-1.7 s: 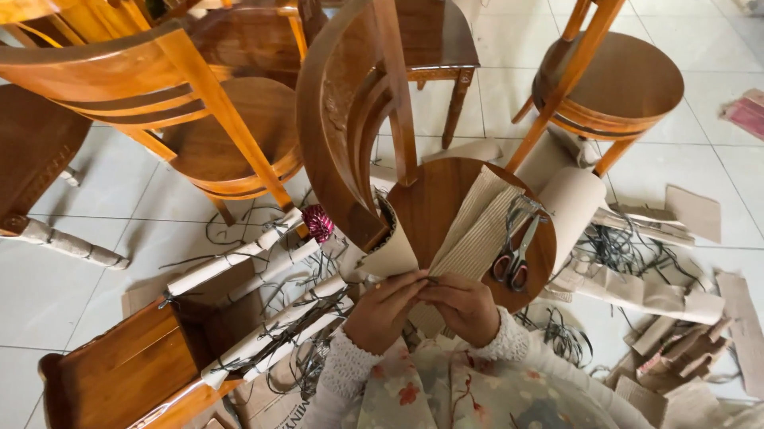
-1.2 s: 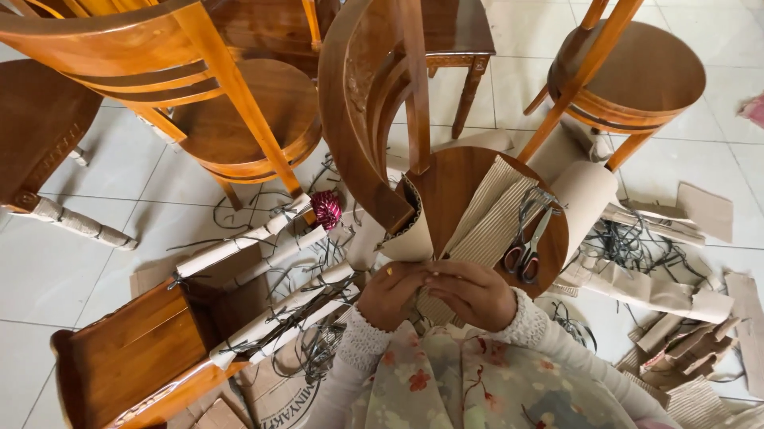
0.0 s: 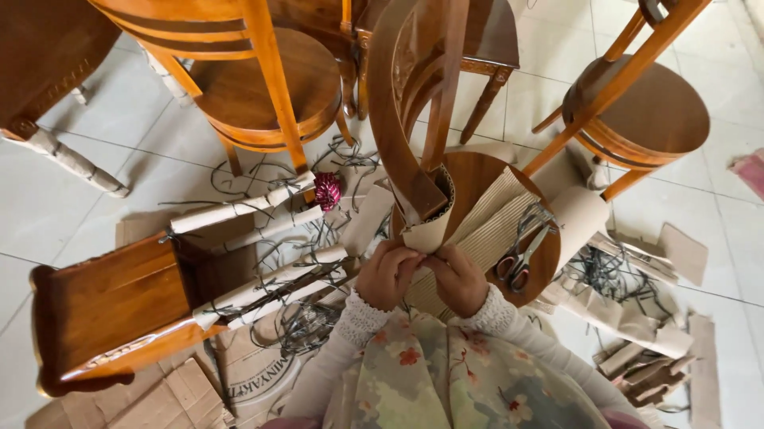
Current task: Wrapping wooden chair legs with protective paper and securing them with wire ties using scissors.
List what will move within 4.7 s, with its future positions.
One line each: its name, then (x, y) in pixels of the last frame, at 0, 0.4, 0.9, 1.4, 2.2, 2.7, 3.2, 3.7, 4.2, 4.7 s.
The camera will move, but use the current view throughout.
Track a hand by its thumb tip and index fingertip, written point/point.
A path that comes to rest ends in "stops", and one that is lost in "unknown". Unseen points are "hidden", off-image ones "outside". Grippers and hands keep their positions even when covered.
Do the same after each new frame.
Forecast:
dark gray tie: (425, 254) (412, 267) (410, 267) (418, 253) (420, 249) (422, 258) (421, 260) (431, 261) (430, 262) (424, 262)
left hand: (420, 249)/(415, 252) (406, 274)/(406, 266) (408, 267)/(406, 269) (392, 259)/(392, 267) (407, 262)/(391, 240) (403, 274)/(411, 264) (399, 258)/(409, 247) (422, 258)/(430, 255) (431, 259)/(436, 258) (417, 271)/(428, 264)
right hand: (432, 255)/(421, 256) (426, 267)/(418, 266) (423, 269)/(416, 264) (441, 244)/(436, 251) (443, 244)/(438, 249) (443, 247)/(439, 254) (437, 249)/(437, 252) (436, 249)/(436, 251) (429, 274)/(435, 274) (435, 269)/(422, 267)

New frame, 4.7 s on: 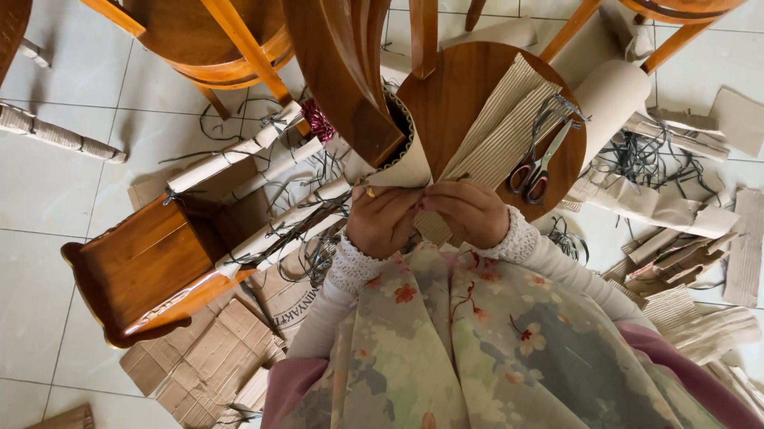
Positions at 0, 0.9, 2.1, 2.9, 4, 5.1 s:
dark gray tie: (554, 111) (554, 111) (554, 111) (560, 113) (497, 151) (510, 162)
scissors with red and black handles: (537, 167) (537, 167) (537, 167) (550, 155) (526, 183) (528, 160)
left hand: (415, 203)/(427, 193) (422, 223)/(429, 182) (400, 185)/(365, 196) (477, 233)/(486, 223) (488, 181)/(488, 159) (492, 183)/(507, 170)
right hand: (433, 199)/(418, 198) (419, 193)/(423, 188) (437, 170)/(428, 174) (501, 170)/(514, 152) (468, 189)/(471, 168) (504, 180)/(527, 160)

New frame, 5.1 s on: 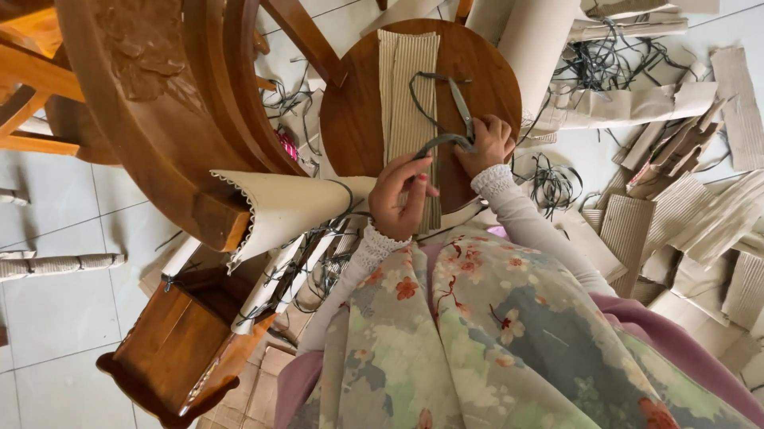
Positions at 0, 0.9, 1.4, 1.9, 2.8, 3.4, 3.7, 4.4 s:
corrugated paper sleeve: (291, 205) (291, 205) (291, 205) (309, 210) (300, 229) (298, 217) stops
dark gray tie: (442, 141) (446, 171) (401, 219) (389, 106) (307, 138) (313, 155) (320, 132) (270, 244)
scissors with red and black handles: (469, 124) (441, 165) stops
left hand: (417, 177)/(426, 160) (410, 211)/(422, 211) (357, 239)/(360, 241) (296, 225)/(295, 219) (269, 239)/(234, 202) (280, 217)/(259, 213) (277, 211)/(210, 199) (255, 263)/(261, 261)
right hand: (457, 150)/(472, 122) (501, 84)/(497, 118) (438, 211)/(423, 210) (405, 97)/(399, 99) (316, 127)/(318, 132) (310, 152)/(309, 159) (311, 129)/(298, 148) (322, 156)/(336, 154)

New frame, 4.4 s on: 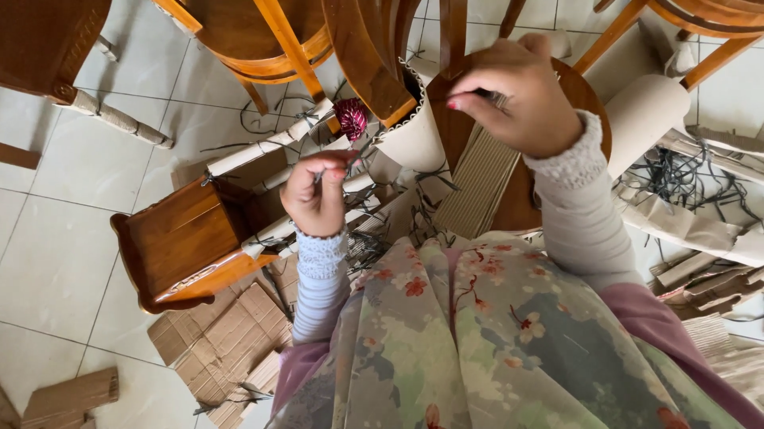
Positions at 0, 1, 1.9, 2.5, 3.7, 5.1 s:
dark gray tie: (364, 151) (420, 151) (447, 172) (409, 178) (400, 162) (391, 161)
left hand: (339, 163)/(343, 166) (440, 167)/(431, 165) (422, 173)/(428, 164) (421, 168)/(428, 156) (412, 168)/(401, 180) (419, 207)/(392, 158)
right hand: (452, 95)/(456, 104) (436, 181)/(419, 164) (462, 192)/(449, 170) (434, 190)/(438, 166) (426, 172)/(408, 174) (453, 112)/(463, 129)

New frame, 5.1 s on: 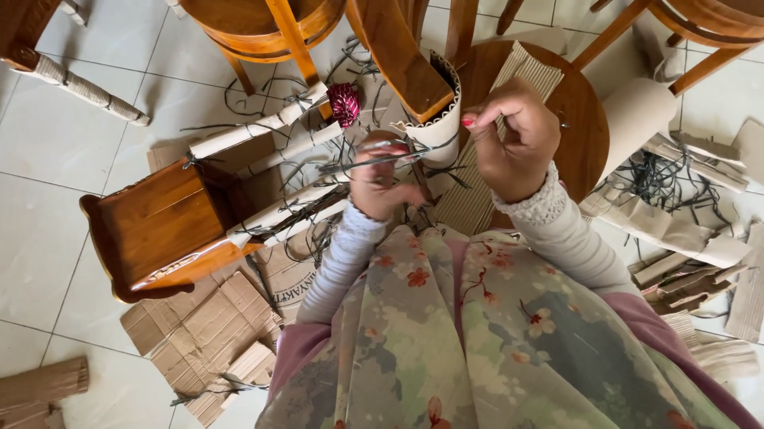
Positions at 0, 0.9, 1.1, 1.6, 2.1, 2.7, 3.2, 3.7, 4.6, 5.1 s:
dark gray tie: (400, 154) (424, 190) (467, 153) (480, 144) (446, 152) (435, 151) (430, 154) (444, 148) (450, 169) (454, 155)
left hand: (424, 202)/(399, 150) (427, 158)/(439, 164) (442, 152)/(437, 148) (439, 150)/(444, 145) (434, 156)/(438, 158) (409, 144)/(429, 144) (411, 148)/(429, 151) (399, 174)/(410, 144) (424, 191)/(433, 152) (424, 185)/(436, 144)
right hand: (471, 105)/(481, 124) (471, 106)/(479, 120) (486, 147)/(503, 145) (460, 177)/(441, 190) (441, 170)/(456, 131) (461, 149)/(453, 147) (444, 154)/(445, 149) (448, 138)/(458, 144) (440, 152)/(448, 148) (466, 161)/(442, 139)

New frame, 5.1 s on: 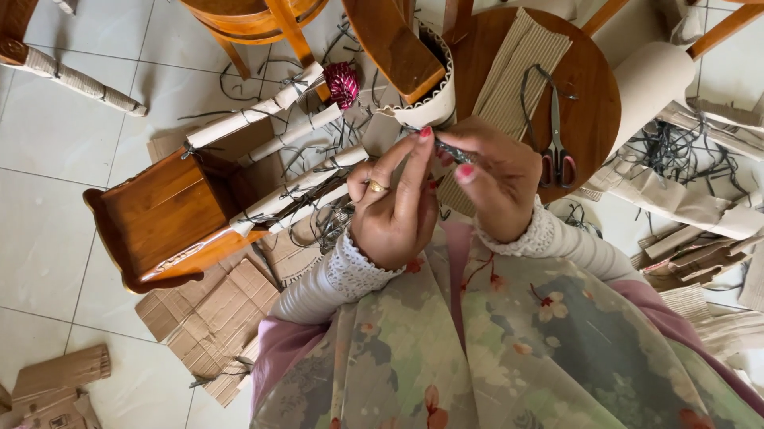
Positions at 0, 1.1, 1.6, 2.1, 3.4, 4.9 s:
dark gray tie: (448, 149) (430, 140) (420, 143) (428, 138) (447, 109) (447, 109)
dark gray tie: (529, 77) (529, 77) (529, 77) (529, 77) (529, 77) (531, 109)
left hand: (418, 180)/(428, 138) (425, 138)/(399, 136) (390, 145)/(379, 163) (416, 150)/(419, 145) (405, 177)/(390, 148) (519, 142)/(533, 131)
right hand: (459, 157)/(434, 133) (433, 152)/(436, 139) (431, 154)/(434, 146) (433, 145)/(440, 139) (504, 131)/(501, 111) (504, 184)/(502, 185)

